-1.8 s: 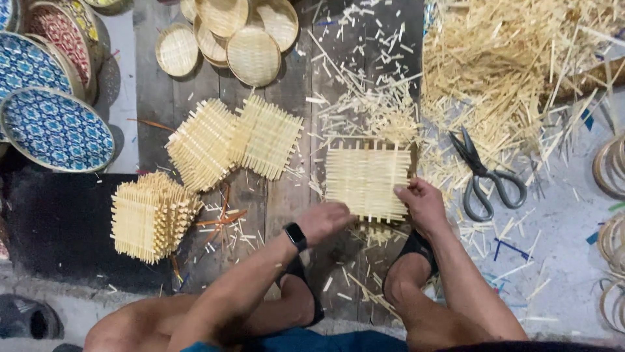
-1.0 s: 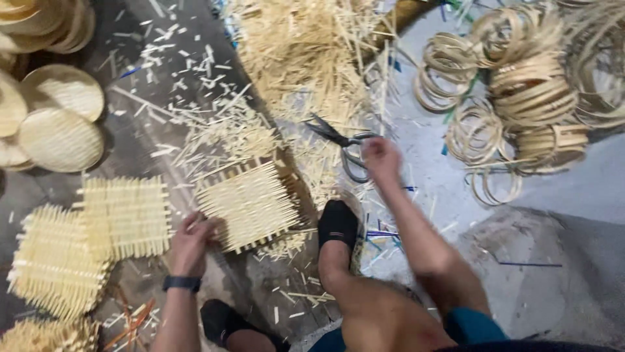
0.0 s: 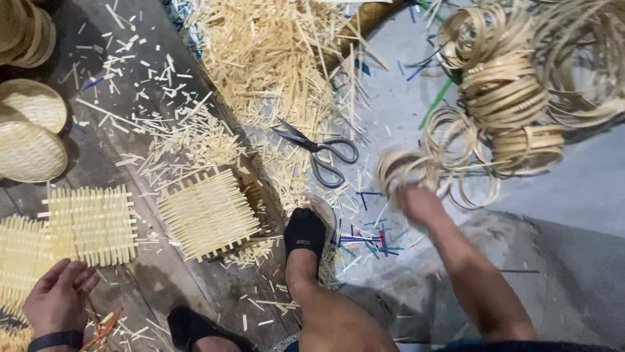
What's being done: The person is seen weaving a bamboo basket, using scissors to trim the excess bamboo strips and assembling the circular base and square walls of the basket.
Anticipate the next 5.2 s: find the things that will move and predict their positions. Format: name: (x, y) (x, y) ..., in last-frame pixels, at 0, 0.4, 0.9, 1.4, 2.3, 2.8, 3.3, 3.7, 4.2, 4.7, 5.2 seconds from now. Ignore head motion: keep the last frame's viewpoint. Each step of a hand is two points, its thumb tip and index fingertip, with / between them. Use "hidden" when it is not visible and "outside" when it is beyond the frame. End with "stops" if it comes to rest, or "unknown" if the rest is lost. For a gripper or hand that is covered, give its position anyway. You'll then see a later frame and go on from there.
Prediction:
woven bamboo mat: (208, 214) (208, 214) (208, 214) (208, 214) (208, 214) (208, 214) (208, 214) (208, 214) (208, 214) (208, 214) (219, 204)
bundle of bamboo rings: (406, 176) (408, 207) stops
bamboo ring: (475, 186) (479, 196) (301, 186) (277, 186) (262, 202) (276, 209) (250, 198) (248, 202) (257, 193) (256, 202) (254, 188)
left hand: (74, 266)/(65, 262) (76, 222)/(64, 209) (222, 210)/(243, 204) (228, 236)/(236, 228) (154, 220)/(192, 224) (170, 230)/(171, 239) (183, 233)/(182, 230) (194, 233)/(191, 231) (203, 229)/(198, 228) (198, 230)/(194, 229) (193, 189)/(198, 184)
right hand: (399, 200)/(403, 196) (495, 203)/(485, 209) (320, 184)/(302, 191) (237, 264)/(247, 231) (240, 225)/(236, 215) (226, 216)/(250, 242) (241, 208)/(243, 203) (237, 213)/(239, 206) (240, 211)/(245, 205) (247, 213)/(252, 207) (235, 232)/(240, 245)

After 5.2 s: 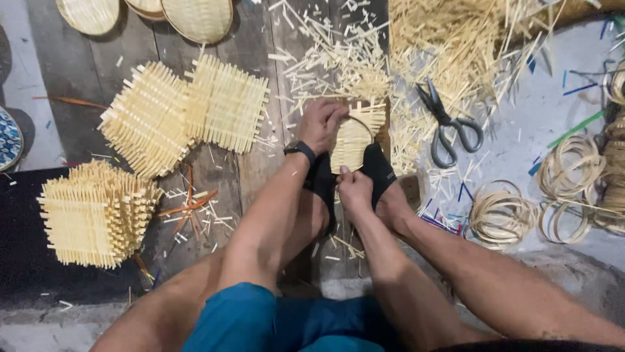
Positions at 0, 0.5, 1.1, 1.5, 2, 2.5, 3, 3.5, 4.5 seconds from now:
woven bamboo mat: (353, 137) (346, 135) (344, 133) (359, 127) (352, 140) (372, 140) (377, 149) (376, 151) (371, 146)
bamboo ring: (350, 143) (346, 140) (343, 137) (343, 139) (342, 141) (361, 143) (366, 152) (366, 154) (359, 150)
large black scissors: (445, 122) (445, 122) (445, 122) (445, 122) (431, 135) (414, 154) (405, 148) (411, 148) (408, 144)
round wooden mold: hidden hidden hidden (353, 140) (344, 144) (365, 146) (370, 155) (370, 157) (363, 153)
left hand: (342, 111)/(344, 109) (340, 103)/(340, 105) (340, 101)/(331, 114) (338, 122)/(344, 108) (360, 156)/(339, 126) (376, 165)/(362, 117) (375, 170)/(375, 139) (361, 180)/(378, 153) (374, 171)/(377, 142)
right hand: (341, 171)/(339, 185) (364, 116)/(367, 118) (361, 119)/(366, 132) (535, 109)/(549, 104) (435, 160)/(449, 138) (417, 169)/(428, 152) (410, 163)/(430, 157) (417, 159)/(431, 152) (407, 163)/(425, 152)

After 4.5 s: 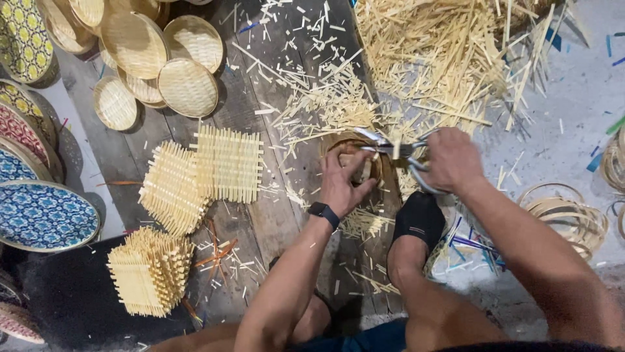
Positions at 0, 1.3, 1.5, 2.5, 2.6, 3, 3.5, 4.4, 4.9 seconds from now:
woven bamboo mat: (352, 163) (350, 161) (348, 163) (362, 173) (363, 173) (363, 175) (359, 173) (360, 160) (290, 148)
bamboo ring: (352, 163) (350, 161) (348, 163) (362, 173) (363, 173) (363, 175) (359, 173) (360, 160) (290, 148)
large black scissors: (402, 151) (397, 148) (400, 154) (455, 125) stops
round wooden mold: (355, 166) (353, 165) (352, 167) (360, 182) (360, 181) (361, 178) (359, 175) (365, 174) (394, 173)
left hand: (371, 182)/(369, 153) (348, 183)/(358, 152) (348, 185)/(357, 155) (358, 151)/(359, 145) (360, 149)/(361, 142) (341, 149)/(342, 148) (346, 190)/(345, 187) (346, 153)/(347, 143) (265, 121)/(268, 125)
right hand: (415, 167)/(438, 151) (406, 166)/(427, 144) (418, 163)/(430, 153) (389, 169)/(393, 148) (384, 164)/(386, 158) (387, 163)/(399, 157) (394, 173)/(390, 170) (355, 193)/(374, 167) (406, 182)/(405, 171)

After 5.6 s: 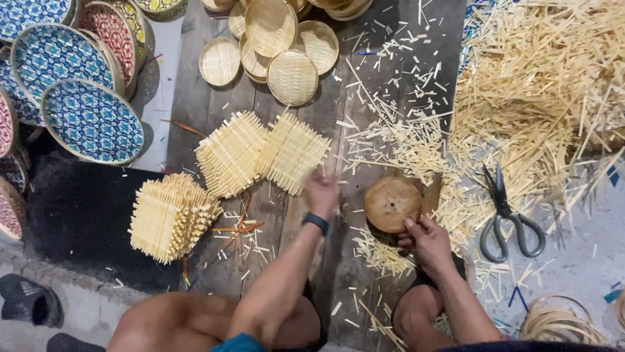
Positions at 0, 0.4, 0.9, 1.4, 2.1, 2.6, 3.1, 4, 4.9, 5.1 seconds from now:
woven bamboo mat: (293, 153) (302, 149) (385, 204) (400, 196) (420, 202) stops
bamboo ring: hidden hidden hidden hidden (560, 320) (445, 269) (426, 243) (432, 207) (418, 200) (418, 200)
left hand: (334, 179)/(323, 173) (291, 170)/(295, 176) (356, 202)/(351, 198) (369, 194)/(360, 179) (434, 187)/(433, 175) (432, 187)/(431, 229) (418, 197)/(418, 213) (406, 188)/(403, 179) (388, 188)/(384, 184) (389, 186)/(385, 181)
right hand: (409, 223)/(405, 222) (412, 220)/(408, 220) (410, 217)/(417, 215) (529, 251)/(540, 246) (584, 294)/(584, 288) (441, 233)/(455, 231) (471, 220)/(459, 235) (466, 205)/(470, 198) (449, 201)/(454, 198) (447, 201)/(455, 198)

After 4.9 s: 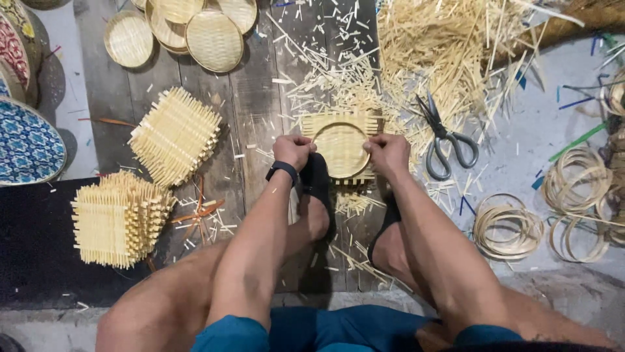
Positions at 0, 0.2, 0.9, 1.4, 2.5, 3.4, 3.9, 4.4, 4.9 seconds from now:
woven bamboo mat: (341, 146) (341, 146) (350, 141) (343, 147) (346, 118) (317, 94) (346, 93) (353, 104) (364, 116)
bamboo ring: (341, 150) (341, 149) (348, 149) (346, 153) hidden (308, 101) (336, 100) (340, 116) (347, 132)
large black scissors: (442, 135) (442, 135) (442, 135) (442, 135) (442, 135) (434, 115) (420, 138) (394, 126) (396, 133)
round wooden mold: hidden hidden hidden hidden (349, 131) (310, 100) (337, 97) (342, 114) (350, 132)
left hand: (312, 145)/(308, 142) (312, 143)/(308, 139) (341, 120)/(343, 117) (340, 119)/(342, 119) (352, 116)/(330, 103) (316, 110)/(310, 77) (346, 105)/(318, 70) (347, 126)/(331, 95) (348, 144)/(349, 108)
right hand: (367, 143)/(371, 139) (365, 143)/(372, 139) (337, 173)/(336, 186) (359, 134)/(365, 139) (543, 103)/(557, 103) (438, 130)/(452, 118) (413, 156)/(432, 147) (400, 145)/(412, 137) (396, 150)/(421, 140)

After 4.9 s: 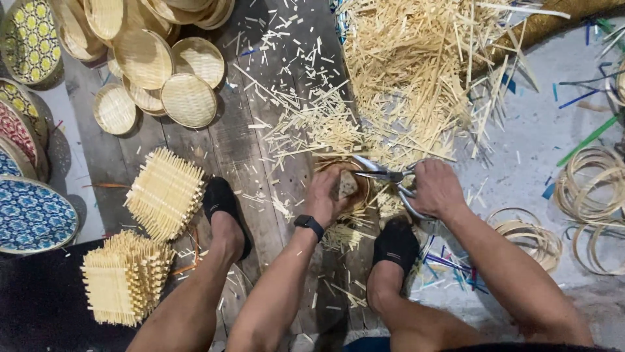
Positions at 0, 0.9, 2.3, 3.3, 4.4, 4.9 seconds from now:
large black scissors: (394, 177) (397, 180) (388, 175) (439, 160) (426, 156) (426, 156)
round wooden mold: (346, 185) (344, 188) (340, 189) (338, 190) (344, 193) (353, 207)
left hand: (346, 195)/(341, 163) (355, 200)/(332, 164) (355, 203)/(340, 169) (320, 159)/(318, 161) (321, 198)/(321, 193) (338, 186)/(340, 179)
right hand: (399, 193)/(425, 178) (409, 185)/(417, 180) (396, 186)/(415, 180) (435, 185)/(462, 167) (365, 195)/(374, 205) (347, 209)/(359, 194)

